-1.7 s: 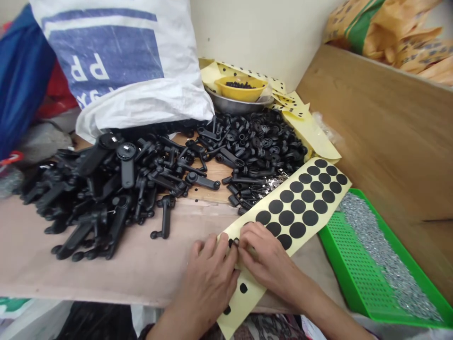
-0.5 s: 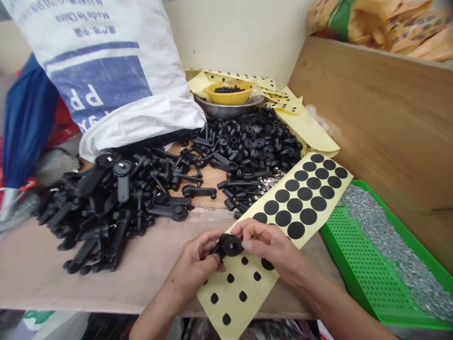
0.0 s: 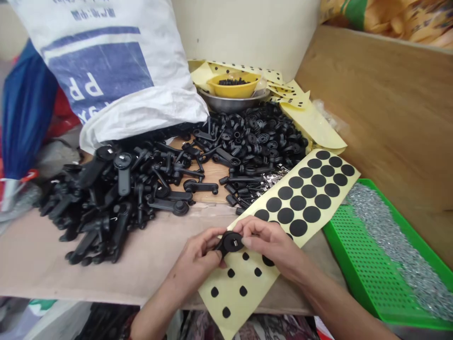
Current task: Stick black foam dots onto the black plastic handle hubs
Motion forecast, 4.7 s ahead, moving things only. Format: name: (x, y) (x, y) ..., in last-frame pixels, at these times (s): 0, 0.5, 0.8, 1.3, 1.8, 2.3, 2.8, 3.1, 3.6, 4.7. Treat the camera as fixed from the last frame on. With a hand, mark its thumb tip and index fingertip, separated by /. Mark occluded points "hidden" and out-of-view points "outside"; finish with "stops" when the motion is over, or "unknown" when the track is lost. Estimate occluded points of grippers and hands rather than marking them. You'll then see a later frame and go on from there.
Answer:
yellow backing sheet of black foam dots: (280, 230) (280, 230) (280, 230) (280, 230) (280, 230) (283, 231) (275, 240) (274, 227) (267, 236) (265, 234)
black plastic crank handle: (223, 244) (223, 245) (224, 245) (221, 248) (219, 253) (142, 320) hidden hidden hidden hidden
black foam ring dot: (234, 242) (233, 243) (232, 243) (231, 247) (229, 252) (151, 312) hidden hidden hidden hidden
black foam ring dot: hidden hidden hidden hidden hidden hidden (258, 247) (258, 247) (249, 249) (247, 255)
left hand: (227, 256)/(234, 235) (228, 250)/(234, 236) (233, 250)/(232, 236) (230, 246)/(227, 242) (224, 255)/(220, 246) (147, 306)/(157, 292) (252, 303)/(247, 288) (249, 273)/(251, 259) (239, 267)/(247, 251) (236, 273)/(245, 260)
right hand: (241, 240)/(250, 245) (240, 242)/(251, 247) (240, 241)/(251, 246) (240, 246)/(247, 252) (237, 248)/(237, 253) (254, 272)/(244, 261) (256, 262)/(257, 256) (262, 245)/(252, 242) (260, 247)/(251, 249) (260, 257)/(256, 264)

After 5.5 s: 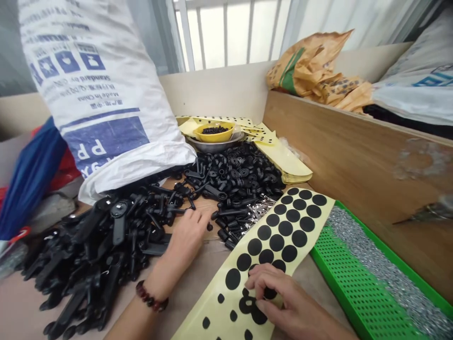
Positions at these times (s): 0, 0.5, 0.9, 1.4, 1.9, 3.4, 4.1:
yellow backing sheet of black foam dots: (260, 266) (263, 276) stops
black plastic crank handle: (208, 224) (207, 281) (213, 263) (229, 283) (225, 288) (228, 292) (228, 294)
black foam ring dot: (247, 304) (245, 290) (249, 283) (244, 275) (241, 285) (237, 289) (237, 291)
left hand: (195, 223)/(209, 213) (199, 308)/(206, 273) (208, 275)/(216, 262) (232, 294)/(223, 278) (231, 308)/(233, 281) (224, 313)/(236, 276) (227, 312)/(237, 277)
right hand: (269, 301)/(266, 303) (256, 287)/(264, 292) (258, 282)/(267, 288) (251, 275)/(257, 276) (247, 280)/(258, 287) (243, 284)/(252, 291) (243, 287)/(252, 293)

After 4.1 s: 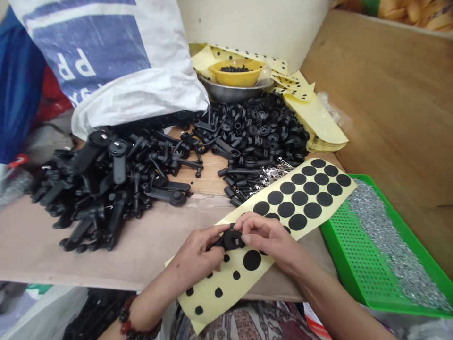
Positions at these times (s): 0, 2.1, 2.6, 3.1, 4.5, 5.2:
yellow backing sheet of black foam dots: (263, 234) (263, 234) (263, 234) (259, 231) (259, 226) (259, 230)
black plastic crank handle: (224, 241) hidden (168, 284) hidden hidden hidden
black plastic crank handle: (166, 195) (166, 195) (166, 195) (166, 195) (169, 200) (205, 221)
black foam ring dot: (234, 239) hidden (168, 278) hidden hidden hidden
black foam ring dot: (228, 229) (228, 229) (228, 229) (228, 229) (223, 243) (228, 227)

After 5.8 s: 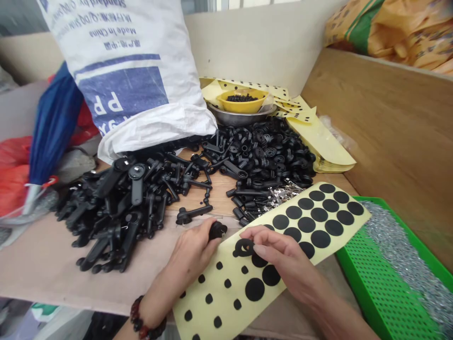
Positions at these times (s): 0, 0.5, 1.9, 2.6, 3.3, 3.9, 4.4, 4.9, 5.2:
yellow backing sheet of black foam dots: (273, 253) (273, 253) (273, 253) (273, 253) (273, 253) (286, 260) (276, 270) (264, 269) (261, 268)
black plastic crank handle: (214, 231) (226, 249) (229, 255) (226, 263) (219, 259) hidden hidden hidden hidden
black foam ring dot: (244, 247) (243, 247) (239, 254) (232, 265) (225, 261) hidden hidden hidden hidden
black foam ring dot: (250, 245) (250, 245) (250, 245) (250, 245) (250, 245) (250, 245) (250, 245) (241, 262) (241, 261)
left hand: (215, 240)/(219, 229) (227, 261)/(239, 236) (228, 260)/(237, 242) (235, 264)/(240, 265) (226, 261)/(226, 255) (135, 335)/(140, 315) (245, 300)/(245, 285) (242, 291)/(244, 267) (243, 289)/(245, 265)
right hand: (253, 245)/(260, 257) (252, 246)/(259, 258) (248, 251)/(255, 261) (244, 268)/(250, 279) (248, 254)/(239, 249) (261, 263)/(255, 250) (254, 273)/(247, 263) (255, 262)/(245, 261) (254, 258)/(247, 260)

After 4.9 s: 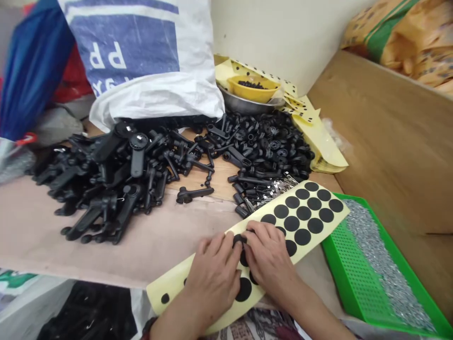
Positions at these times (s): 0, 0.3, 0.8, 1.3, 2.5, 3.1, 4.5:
yellow backing sheet of black foam dots: (258, 249) (256, 247) (263, 248) hidden (267, 247) stops
black plastic crank handle: (195, 194) (195, 194) (195, 194) (202, 196) (219, 232) (224, 235) (219, 241)
black foam ring dot: (239, 242) (239, 240) (239, 246) hidden (239, 235) (235, 236) (228, 240)
left hand: (238, 267)/(241, 246) (238, 265)/(241, 245) (213, 249)/(223, 237) (201, 206)/(206, 178) (217, 245)/(228, 223) (222, 235)/(235, 229) (229, 239)/(227, 240)
right hand: (252, 242)/(242, 241) (252, 238)/(244, 240) (250, 249)/(248, 261) unknown

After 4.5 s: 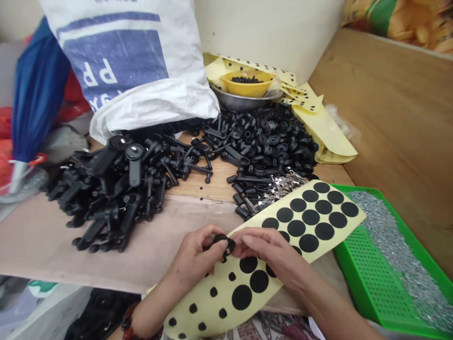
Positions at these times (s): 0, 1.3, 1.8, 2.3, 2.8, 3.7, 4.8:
yellow backing sheet of black foam dots: (262, 255) (263, 268) (257, 268) (259, 261) (264, 252) stops
black plastic crank handle: hidden hidden hidden hidden (170, 213) (221, 241) (220, 245)
black foam ring dot: (248, 263) (248, 263) (253, 272) (249, 269) (244, 265) (233, 240) (231, 243)
left hand: (228, 242)/(227, 243) (234, 311)/(235, 299) (250, 294)/(244, 290) (136, 228)/(135, 210) (166, 223)/(168, 204) (217, 251)/(236, 229) (228, 247)/(237, 234)
right hand: (242, 235)/(232, 238) (259, 273)/(253, 265) (264, 278)/(259, 275) unknown

